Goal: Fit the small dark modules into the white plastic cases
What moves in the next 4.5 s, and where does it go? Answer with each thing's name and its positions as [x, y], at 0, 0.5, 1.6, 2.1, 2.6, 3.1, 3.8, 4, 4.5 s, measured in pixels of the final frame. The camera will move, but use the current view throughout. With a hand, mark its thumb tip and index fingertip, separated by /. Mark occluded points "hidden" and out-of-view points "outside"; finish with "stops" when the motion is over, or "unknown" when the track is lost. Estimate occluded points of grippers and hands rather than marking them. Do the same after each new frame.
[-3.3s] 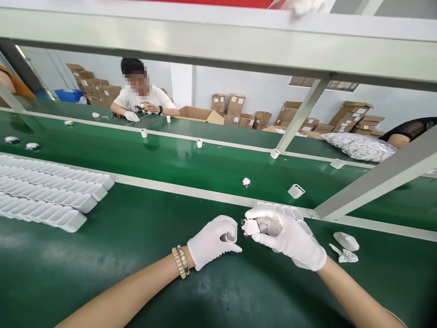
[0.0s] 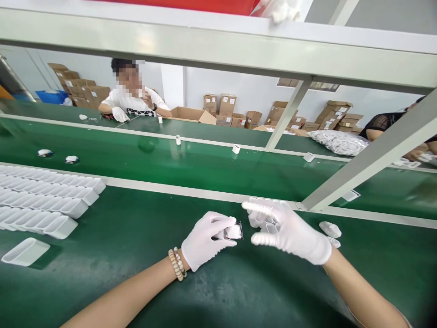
white plastic case: [229, 232] [229, 230] [232, 228] [281, 213] [286, 188] [298, 189] stops
small dark module with white top: [235, 231] [237, 231] [234, 226] [273, 206] [280, 186] [295, 187] stops
small dark module with white top: [269, 209] [269, 209] [269, 209] [269, 209] [269, 209] [273, 207] [245, 232] stops
white plastic case: hidden hidden [256, 217] [257, 217] [257, 217] [236, 235] [230, 231] stops
left hand: [231, 245]/[236, 224] [233, 245]/[236, 222] [227, 240]/[231, 215] [221, 231]/[222, 208] [253, 230]/[253, 228] [235, 241]/[235, 240] [233, 240]/[237, 224] stops
right hand: [247, 242]/[239, 211] [238, 240]/[230, 230] [227, 242]/[226, 228] [235, 203]/[237, 202] [261, 187]/[258, 176] [272, 214]/[263, 204] [249, 241]/[243, 227] [247, 237]/[241, 223] [247, 238]/[241, 223]

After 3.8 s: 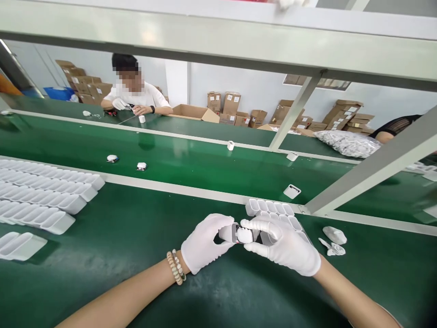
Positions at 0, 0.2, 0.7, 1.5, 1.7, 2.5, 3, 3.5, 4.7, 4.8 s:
small dark module with white top: [244, 235] [243, 232] [241, 233] [238, 232] [237, 234] [240, 236] [241, 239] [242, 243] [243, 250] [244, 250]
white plastic case: [228, 233] [228, 230] [227, 231] [225, 233] [225, 235] [229, 237] [233, 242] [239, 249] [242, 252] [242, 252]
left hand: [232, 242]/[236, 225] [232, 240]/[235, 224] [232, 241]/[234, 225] [232, 241]/[234, 227] [234, 243]/[234, 227] [231, 245]/[233, 225] [234, 251]/[239, 236] [233, 257]/[238, 237] [235, 257]/[243, 248] [236, 257]/[244, 250]
right hand: [248, 244]/[242, 229] [246, 239]/[240, 225] [246, 241]/[240, 225] [240, 242]/[237, 223] [242, 248]/[235, 222] [234, 246]/[236, 213] [233, 247]/[234, 211] [246, 253]/[217, 222] [226, 260]/[218, 224] [228, 259]/[218, 223]

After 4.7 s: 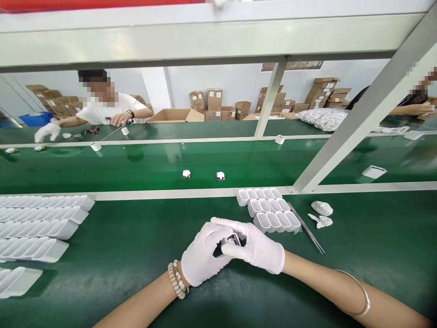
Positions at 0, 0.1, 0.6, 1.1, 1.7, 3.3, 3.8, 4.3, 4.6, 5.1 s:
small dark module with white top: [233, 240] [234, 239] [232, 237] [225, 233] [227, 237] hidden hidden hidden hidden hidden
white plastic case: [230, 242] [230, 242] [226, 241] [214, 234] [205, 239] hidden hidden [291, 172] stops
small dark module with white top: [221, 176] [221, 176] [221, 176] [240, 173] hidden [226, 238] stops
small dark module with white top: [186, 174] [186, 174] [186, 174] [186, 174] [186, 174] [186, 174] [186, 174] [264, 172] [246, 168] [225, 215]
white plastic case: hidden hidden hidden [242, 196] [242, 196] hidden [243, 195] [220, 209] [216, 216] [218, 218]
left hand: [230, 248]/[235, 237] [231, 248]/[236, 239] [234, 251]/[235, 235] [227, 245]/[227, 224] [232, 252]/[229, 228] [227, 230]/[221, 212] [246, 207]/[244, 191] [228, 220]/[225, 200] [224, 228]/[220, 207] [227, 231]/[224, 209]
right hand: [221, 253]/[210, 220] [222, 251]/[210, 219] [228, 246]/[210, 222] [234, 177]/[234, 171] [220, 231]/[213, 232] unknown

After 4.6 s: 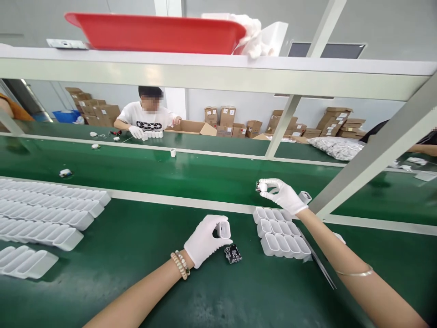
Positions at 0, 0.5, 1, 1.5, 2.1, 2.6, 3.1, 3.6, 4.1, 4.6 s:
small dark module with white top: [262, 187] [235, 228] [233, 231] [233, 231] [231, 231] [227, 230] [225, 228] [234, 234] [235, 238] [233, 241]
white plastic case: [224, 230] [224, 230] [223, 231] [222, 232] [221, 233] [219, 231] [216, 230] [227, 239] [230, 241] [232, 239]
left hand: [229, 243]/[227, 221] [232, 247]/[232, 224] [235, 247]/[233, 228] [234, 247]/[233, 231] [235, 249]/[234, 233] [236, 247]/[232, 230] [228, 242]/[227, 225] [235, 250]/[237, 244] [238, 258]/[235, 235] [238, 258]/[235, 233]
right hand: [257, 194]/[257, 187] [241, 242]/[233, 226] [241, 242]/[235, 236] [241, 242]/[238, 240] [241, 243]/[236, 237] [234, 243]/[233, 217] [230, 246]/[228, 230] [235, 236]/[231, 227] [232, 246]/[219, 221] [234, 236]/[222, 222]

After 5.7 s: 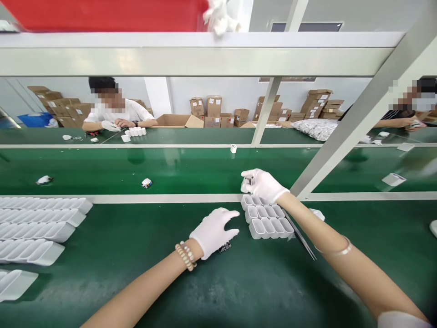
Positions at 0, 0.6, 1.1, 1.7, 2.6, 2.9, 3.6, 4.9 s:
small dark module with white top: [225, 246] [225, 246] [224, 242] [224, 230] [214, 227] [214, 227] [214, 229] [211, 224]
white plastic case: [247, 201] [210, 216] [201, 221] [199, 222] [201, 228] [202, 229] [198, 230] [206, 224]
left hand: [235, 231]/[238, 216] [217, 218]/[213, 227] [208, 229]/[207, 221] [207, 228]/[205, 214] [214, 238]/[214, 225] [214, 238]/[214, 224] [213, 237]/[215, 230] [211, 233]/[210, 218]

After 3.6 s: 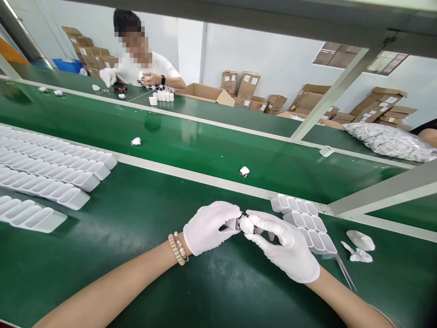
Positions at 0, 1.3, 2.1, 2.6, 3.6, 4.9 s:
small dark module with white top: [246, 224] [253, 222] [317, 175] [317, 175] hidden hidden
white plastic case: [233, 222] [259, 225] [361, 185] stops
small dark module with white top: [244, 171] [244, 171] [244, 171] [317, 193] [271, 229] [264, 232]
white plastic case: [280, 202] [280, 202] [280, 199] [246, 218] [246, 224] [246, 227]
left hand: [237, 229]/[241, 223] [236, 225]/[241, 210] [278, 212]/[277, 201] [247, 227]/[244, 211] [249, 237]/[255, 213] [251, 238]/[255, 223]
right hand: [250, 234]/[244, 222] [227, 223]/[225, 199] [283, 174]/[283, 170] [289, 186]/[288, 185] [263, 232]/[256, 217] [258, 241]/[250, 224]

